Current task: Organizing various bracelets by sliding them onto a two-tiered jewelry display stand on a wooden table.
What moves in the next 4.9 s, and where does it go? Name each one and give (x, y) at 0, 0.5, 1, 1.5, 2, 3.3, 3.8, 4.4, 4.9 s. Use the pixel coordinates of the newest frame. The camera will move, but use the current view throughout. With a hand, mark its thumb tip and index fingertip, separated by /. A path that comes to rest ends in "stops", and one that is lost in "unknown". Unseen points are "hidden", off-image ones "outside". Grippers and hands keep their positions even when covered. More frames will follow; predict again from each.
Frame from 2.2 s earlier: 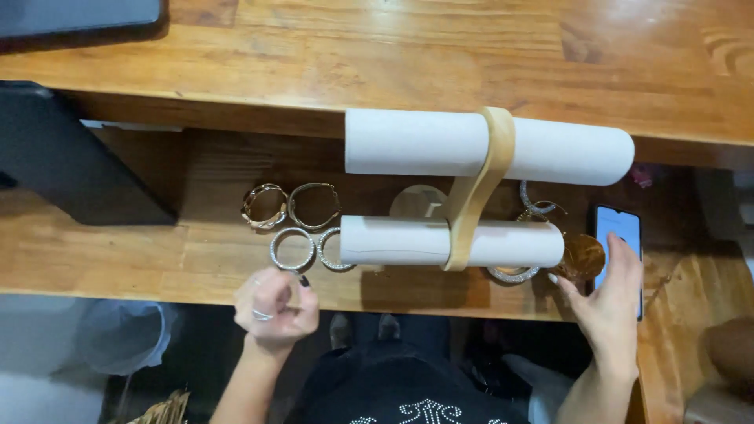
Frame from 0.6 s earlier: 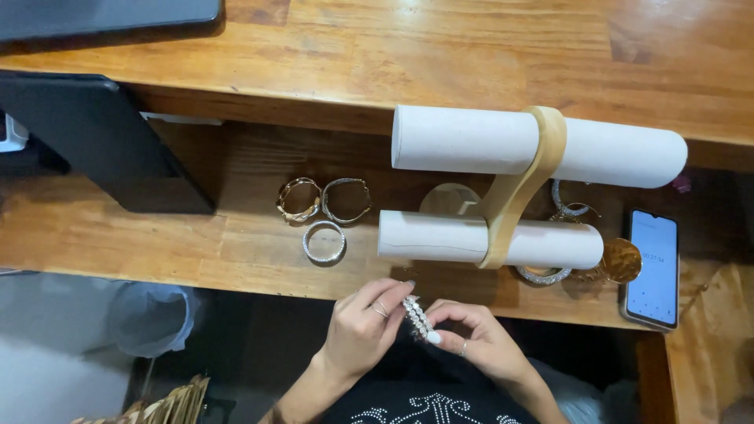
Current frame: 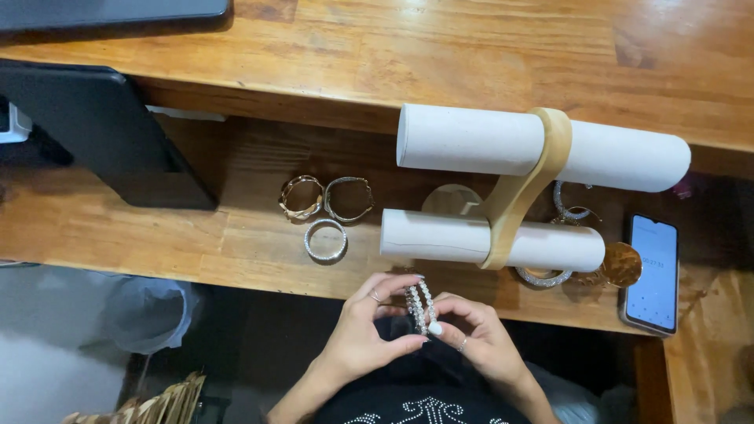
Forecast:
double-row rhinestone bracelet: (421, 307) (360, 277) (369, 224) (388, 224) (399, 231) (450, 233) stops
thick domed rhinestone bangle: (544, 276) (544, 276) (544, 276) (544, 276) (544, 276) (544, 276) (544, 276) (635, 232) (592, 255)
left hand: (423, 340)/(420, 281) (374, 309)/(351, 253) (376, 263)/(363, 201) (395, 260)/(388, 201) (399, 252)/(384, 205) (334, 236)/(322, 209) (352, 241)/(349, 227) (394, 247)/(373, 196) (400, 250)/(383, 201)
right hand: (432, 328)/(425, 324) (493, 333)/(489, 316) (497, 266)/(516, 226) (489, 266)/(512, 224) (487, 269)/(508, 232) (637, 282)/(613, 265) (558, 295)/(548, 267) (635, 253)/(634, 229) (613, 264)/(611, 236)

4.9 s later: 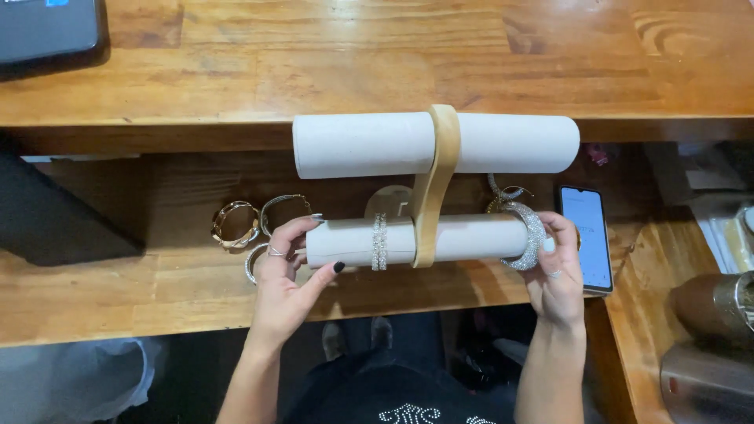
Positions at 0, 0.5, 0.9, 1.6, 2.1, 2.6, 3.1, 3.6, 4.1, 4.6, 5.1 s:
thick domed rhinestone bangle: (524, 236) (521, 232) (502, 237) (463, 243) (448, 248) (452, 241) stops
flat rhinestone band bracelet: (258, 264) (258, 264) (258, 264) (258, 264) (258, 264) (258, 264) (267, 266) (267, 267) (303, 254) (309, 247) (320, 246)
left hand: (340, 265)/(314, 218) (340, 265)/(314, 224) (344, 264)/(318, 223) (343, 261)/(323, 222) (338, 264)/(317, 213) (256, 286)/(248, 251) (277, 286)/(273, 274) (253, 285)/(251, 281) (306, 272)/(298, 256) (338, 271)/(308, 253) (329, 265)/(307, 229)
right hand: (546, 241)/(542, 214) (484, 253)/(542, 202) (470, 258)/(525, 208) (455, 263)/(462, 213) (436, 275)/(451, 217) (454, 278)/(467, 219) (496, 282)/(499, 262) (537, 271)/(547, 253) (468, 280)/(502, 219) (473, 244)/(486, 210) (476, 244)/(484, 211)

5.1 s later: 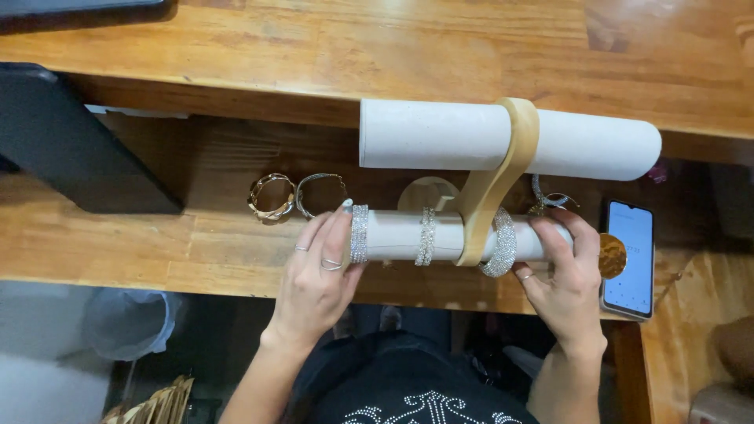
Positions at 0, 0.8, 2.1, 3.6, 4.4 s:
flat rhinestone band bracelet: (359, 233) (400, 237) stops
wide hammered gold cuff: (610, 256) (610, 256) (610, 256) (594, 247) (541, 248)
left hand: (365, 253)/(350, 215) (423, 274)/(422, 222) (375, 288)/(334, 199) (367, 264)/(364, 223) (368, 264)/(361, 217)
right hand: (517, 252)/(533, 219) (512, 259)/(529, 223) (576, 294)/(605, 274) (613, 245)/(595, 227) (564, 254)/(547, 229)

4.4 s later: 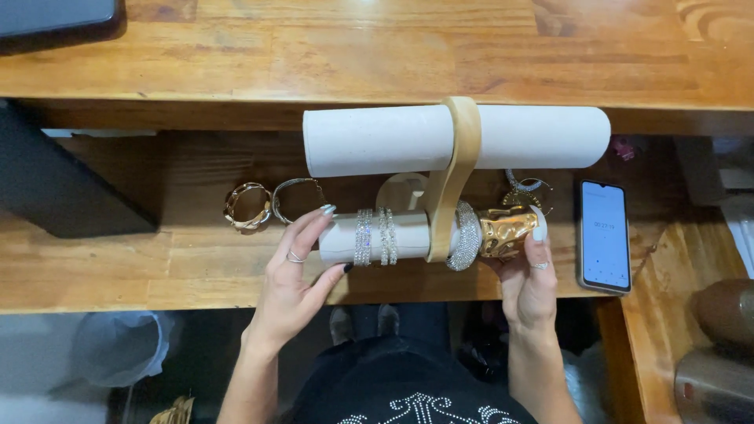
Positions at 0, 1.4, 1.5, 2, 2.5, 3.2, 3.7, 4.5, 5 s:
gold chain-link bracelet: (247, 206) (216, 232) (265, 249) (355, 311) (351, 306) (338, 218) (364, 155) (380, 137) (370, 144)
left hand: (341, 264)/(328, 218) (214, 254)/(217, 245) (243, 285)/(259, 268) (352, 321)/(338, 317) (339, 302)/(330, 270) (318, 233)/(324, 173) (381, 222)/(358, 91) (393, 190)/(373, 70) (383, 181)/(381, 85)
right hand: (533, 236)/(516, 213) (587, 301)/(601, 299) (567, 307)/(587, 305) (401, 323)/(390, 288) (386, 330)/(399, 305) (378, 221)/(380, 218) (384, 184)/(368, 167) (376, 184)/(355, 157) (381, 177)/(366, 148)

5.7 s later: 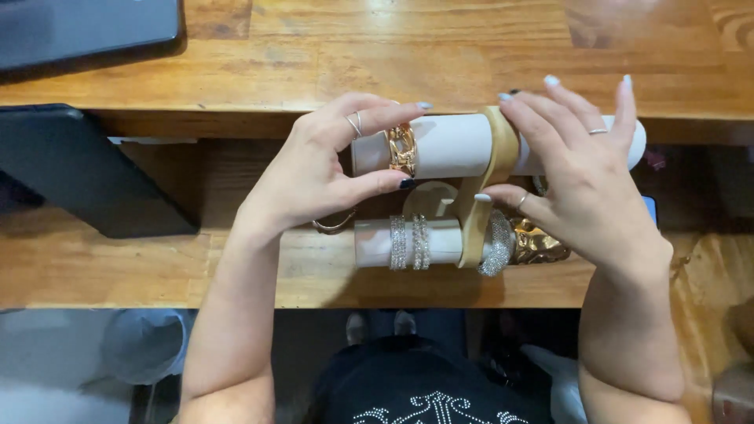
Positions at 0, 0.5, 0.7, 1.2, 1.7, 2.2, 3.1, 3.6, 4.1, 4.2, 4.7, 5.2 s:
gold chain-link bracelet: (402, 150) (424, 162) (415, 159) (413, 153) stops
gold rope knot bracelet: (333, 219) (333, 219) (333, 219) (333, 219) (306, 249) (456, 286) (619, 142) (567, 152) (526, 156) stops
left hand: (404, 176)/(418, 112) (423, 209)/(440, 112) (425, 212)/(435, 112) (313, 232)/(318, 202) (308, 270)/(303, 254) (455, 323)/(444, 305) (366, 189)/(344, 127) (368, 187)/(351, 125) (370, 184)/(356, 121) (371, 183)/(354, 119) (306, 219)/(274, 139) (347, 289)/(329, 240)
right hand: (483, 194)/(506, 107) (484, 195)/(501, 113) (477, 193)/(494, 109) (505, 203)/(533, 131) (593, 284)/(622, 255) (441, 339)/(459, 303) (645, 137)/(647, 123) (561, 202)/(602, 112) (523, 194)/(539, 121) (540, 201)/(569, 122) (680, 221)/(692, 212) (550, 225)/(557, 229)

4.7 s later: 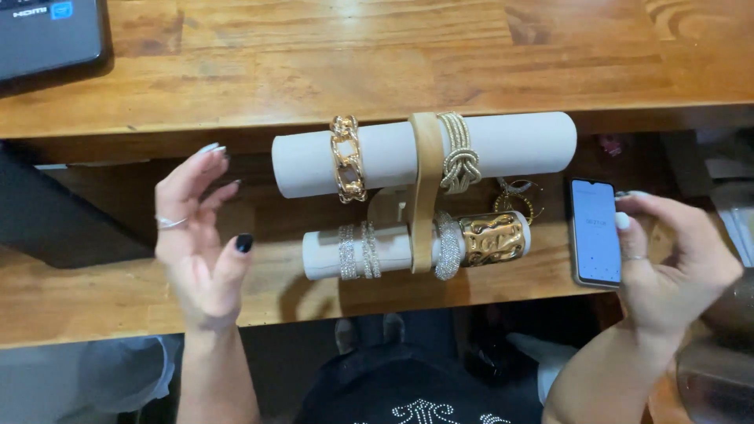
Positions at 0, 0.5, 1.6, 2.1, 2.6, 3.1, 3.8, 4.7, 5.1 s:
thin gold bow bracelet: (523, 188) (523, 188) (573, 146) (509, 148) (505, 158) stops
gold beaded bracelet: (514, 208) (514, 208) (514, 208) (514, 208) (514, 208) (514, 208) (595, 132) (525, 148) (519, 151)
left hand: (238, 240)/(204, 158) (295, 306)/(276, 256) (347, 268)/(327, 230) (351, 271)/(331, 233) (332, 264)/(315, 223) (301, 275)/(278, 231) (279, 200)/(230, 144) (319, 181)/(301, 122) (306, 179)/(285, 127)
right hand: (622, 209)/(632, 199) (518, 218)/(524, 221) (589, 155)/(589, 156) (522, 161)/(521, 163) (635, 180)/(635, 180) (535, 246)/(523, 228) (613, 157)/(625, 149) (518, 186)/(538, 118) (576, 160)/(584, 157)

